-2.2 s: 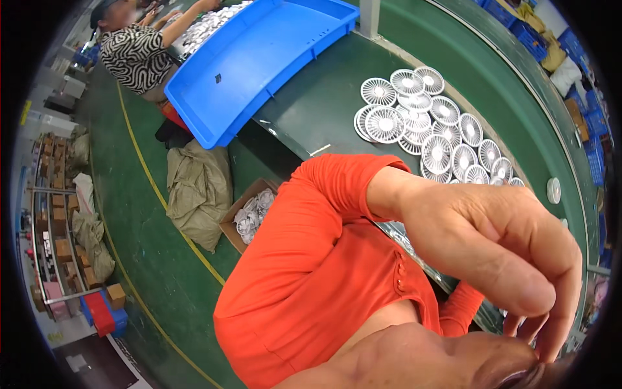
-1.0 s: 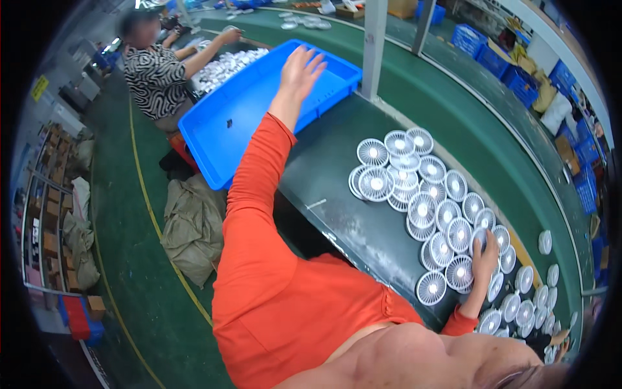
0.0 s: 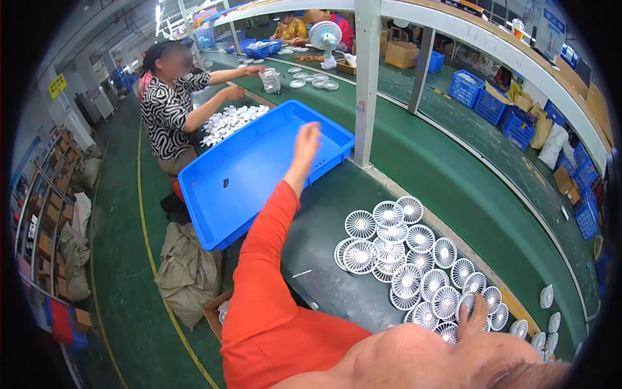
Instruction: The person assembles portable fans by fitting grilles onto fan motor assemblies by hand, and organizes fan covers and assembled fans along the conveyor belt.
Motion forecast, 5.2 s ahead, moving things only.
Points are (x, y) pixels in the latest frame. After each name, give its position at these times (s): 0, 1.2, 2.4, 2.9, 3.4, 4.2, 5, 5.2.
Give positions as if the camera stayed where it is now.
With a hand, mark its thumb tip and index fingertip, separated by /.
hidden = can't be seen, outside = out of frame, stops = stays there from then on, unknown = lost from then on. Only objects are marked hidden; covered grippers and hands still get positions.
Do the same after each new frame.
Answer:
left hand: (316, 131)/(316, 127) (406, 219)/(419, 206) (359, 213)/(366, 199) (361, 232)/(367, 221) (365, 244)/(373, 232) (364, 238)/(369, 229) (365, 233)/(370, 225) (363, 231)/(367, 223)
right hand: (465, 308)/(478, 295) (445, 291)/(461, 275) (443, 287)/(458, 273) (442, 286)/(456, 272) (448, 298)/(463, 282) (448, 295)/(463, 278) (515, 330)/(530, 320) (510, 340)/(526, 332)

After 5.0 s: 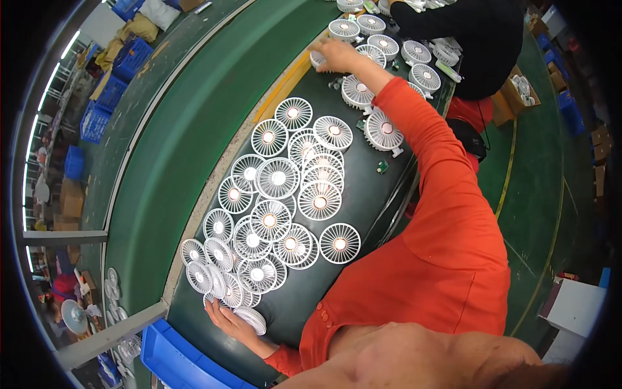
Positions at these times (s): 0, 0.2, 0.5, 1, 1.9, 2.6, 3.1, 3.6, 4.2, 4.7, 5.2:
assembled white fan head: (358, 90) (358, 90) (350, 91) (331, 90) stops
left hand: (222, 309)/(215, 300) (222, 311)/(214, 301) (220, 310)/(212, 300) (217, 309)/(211, 299) (217, 310)/(210, 300) (224, 298)/(217, 292) (227, 288)/(220, 283) (226, 288)/(219, 284) (228, 292)/(221, 286) (218, 300)/(216, 287) (182, 337)/(173, 326)
right hand: (320, 70)/(308, 48) (332, 78)/(324, 54) (349, 107)/(330, 82) (379, 134)/(350, 107) (400, 117)/(383, 102) (374, 143)/(361, 124) (298, 218)/(267, 212) (281, 230)/(257, 230) (284, 231)/(258, 231) (285, 226)/(260, 228) (264, 220)/(232, 217)

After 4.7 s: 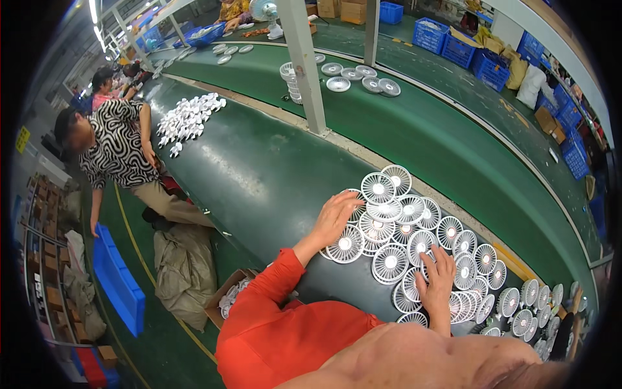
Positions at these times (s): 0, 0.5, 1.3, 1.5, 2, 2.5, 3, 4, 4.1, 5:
stack of white fan motor assemblies: (293, 82) (293, 82) (344, 89) (331, 87) (336, 90) (347, 98) (363, 105) (314, 162) stops
left hand: (351, 206)/(360, 202) (304, 153)/(310, 141) (324, 73)/(329, 73) (316, 76)/(322, 80) (312, 86)/(322, 90) (309, 136)/(314, 135) (349, 113)/(337, 102) (286, 168)/(291, 154) (286, 168)/(292, 154) (278, 183)/(273, 164)
right hand: (420, 276)/(424, 256) (434, 261)/(440, 234) (379, 89)/(385, 93) (355, 75)/(355, 86) (342, 95)/(340, 91) (357, 104)/(352, 98) (376, 118)/(369, 111) (332, 154)/(331, 148) (330, 155)/(329, 146) (418, 121)/(424, 101)

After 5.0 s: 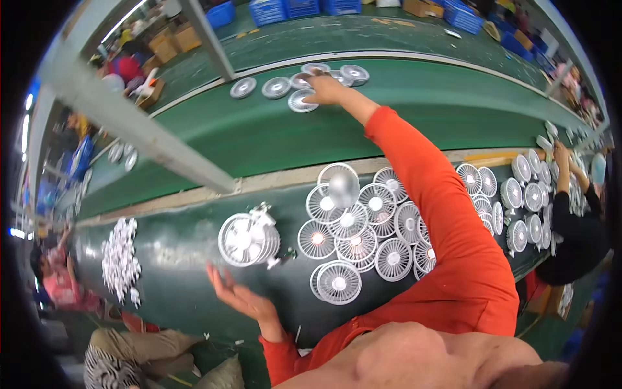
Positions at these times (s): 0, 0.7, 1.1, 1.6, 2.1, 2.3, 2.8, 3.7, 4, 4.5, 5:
round white fan grille: (339, 78) (344, 84) (344, 121) (388, 224) hidden hidden hidden hidden hidden hidden hidden
small stack of white fan grilles: (355, 74) (355, 74) (355, 74) (355, 74) (362, 93) (312, 79) (300, 71) (327, 75) (353, 92) (359, 160) (378, 223)
left hand: (234, 291)/(213, 274) (310, 285)/(309, 273) (311, 272)/(313, 263) (333, 244)/(328, 225) (347, 236)/(338, 216) (350, 239)/(340, 218) (355, 237)/(343, 215) (341, 242)/(335, 221) (336, 238)/(332, 218) (334, 232)/(324, 209) (386, 239)/(376, 207)
right hand: (300, 105)/(291, 81) (324, 94)/(324, 86) (345, 128)/(345, 121) (403, 197)/(395, 186) (363, 100)/(362, 90) (312, 79)/(313, 73) (292, 84)/(297, 68) (326, 89)/(329, 67) (352, 112)/(353, 81) (372, 190)/(357, 147) (473, 181)/(483, 154)

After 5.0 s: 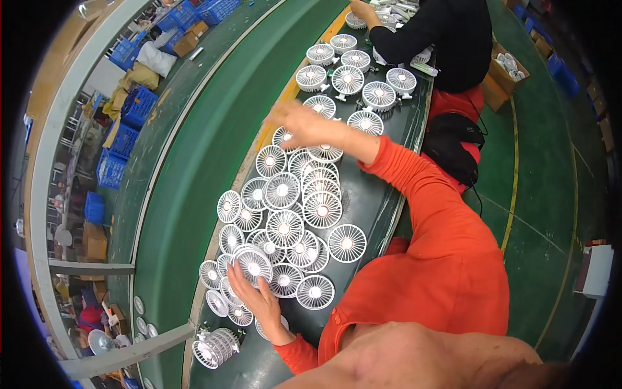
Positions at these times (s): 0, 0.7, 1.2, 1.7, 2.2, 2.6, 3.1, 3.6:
assembled white fan head: (321, 53) (300, 59) (343, 43) (343, 46) (348, 43) (348, 43) (348, 43) hidden
assembled white fan head: (365, 124) (365, 124) (365, 124) (365, 124) (365, 124) (365, 124) (354, 110) (343, 81)
right hand: (285, 150)/(268, 124) (302, 73)/(292, 46) (341, 51)/(338, 34) (342, 46)/(343, 37) (351, 91)/(334, 75) (355, 104)/(334, 85) (360, 125)/(337, 101) (348, 91)/(335, 74)

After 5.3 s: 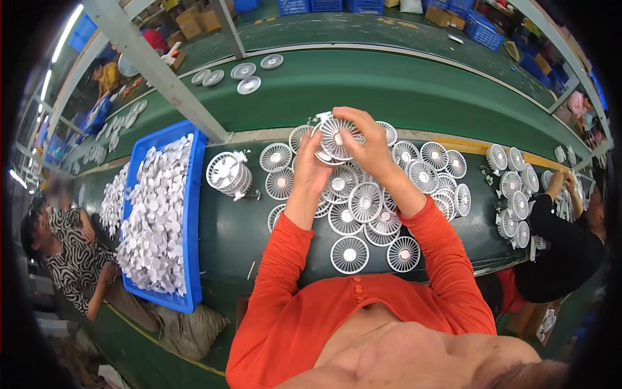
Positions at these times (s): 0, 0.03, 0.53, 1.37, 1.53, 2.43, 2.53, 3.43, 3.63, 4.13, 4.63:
white fan motor assembly: (331, 142) (332, 141) (323, 144) (306, 143) (318, 146) (385, 184) (388, 183) (446, 151) (451, 155) stops
white fan grille with copper center: (340, 137) (339, 137) (327, 142) (313, 140) (324, 143) (393, 185) (395, 183) (448, 151) (453, 154) stops
round white fan grille: (243, 71) (243, 71) (243, 71) (243, 71) (243, 71) (243, 71) (243, 71) (243, 71) (243, 71) (243, 71) (319, 60)
left hand: (311, 131)/(322, 124) (313, 130)/(325, 123) (294, 134)/(309, 126) (280, 131)/(287, 119) (290, 131)/(296, 120) (373, 165)/(371, 148) (376, 166)/(373, 147) (354, 151)/(351, 131) (336, 139)/(334, 123) (321, 173)/(318, 157) (323, 173)/(320, 157)
right hand: (345, 132)/(338, 113) (344, 132)/(337, 114) (319, 170)/(328, 119) (428, 154)/(441, 136) (417, 165)/(432, 147) (379, 207)/(392, 157) (380, 206)/(392, 157) (440, 157)/(449, 135) (421, 153)/(419, 127) (309, 85)/(306, 59) (310, 68)/(314, 53)

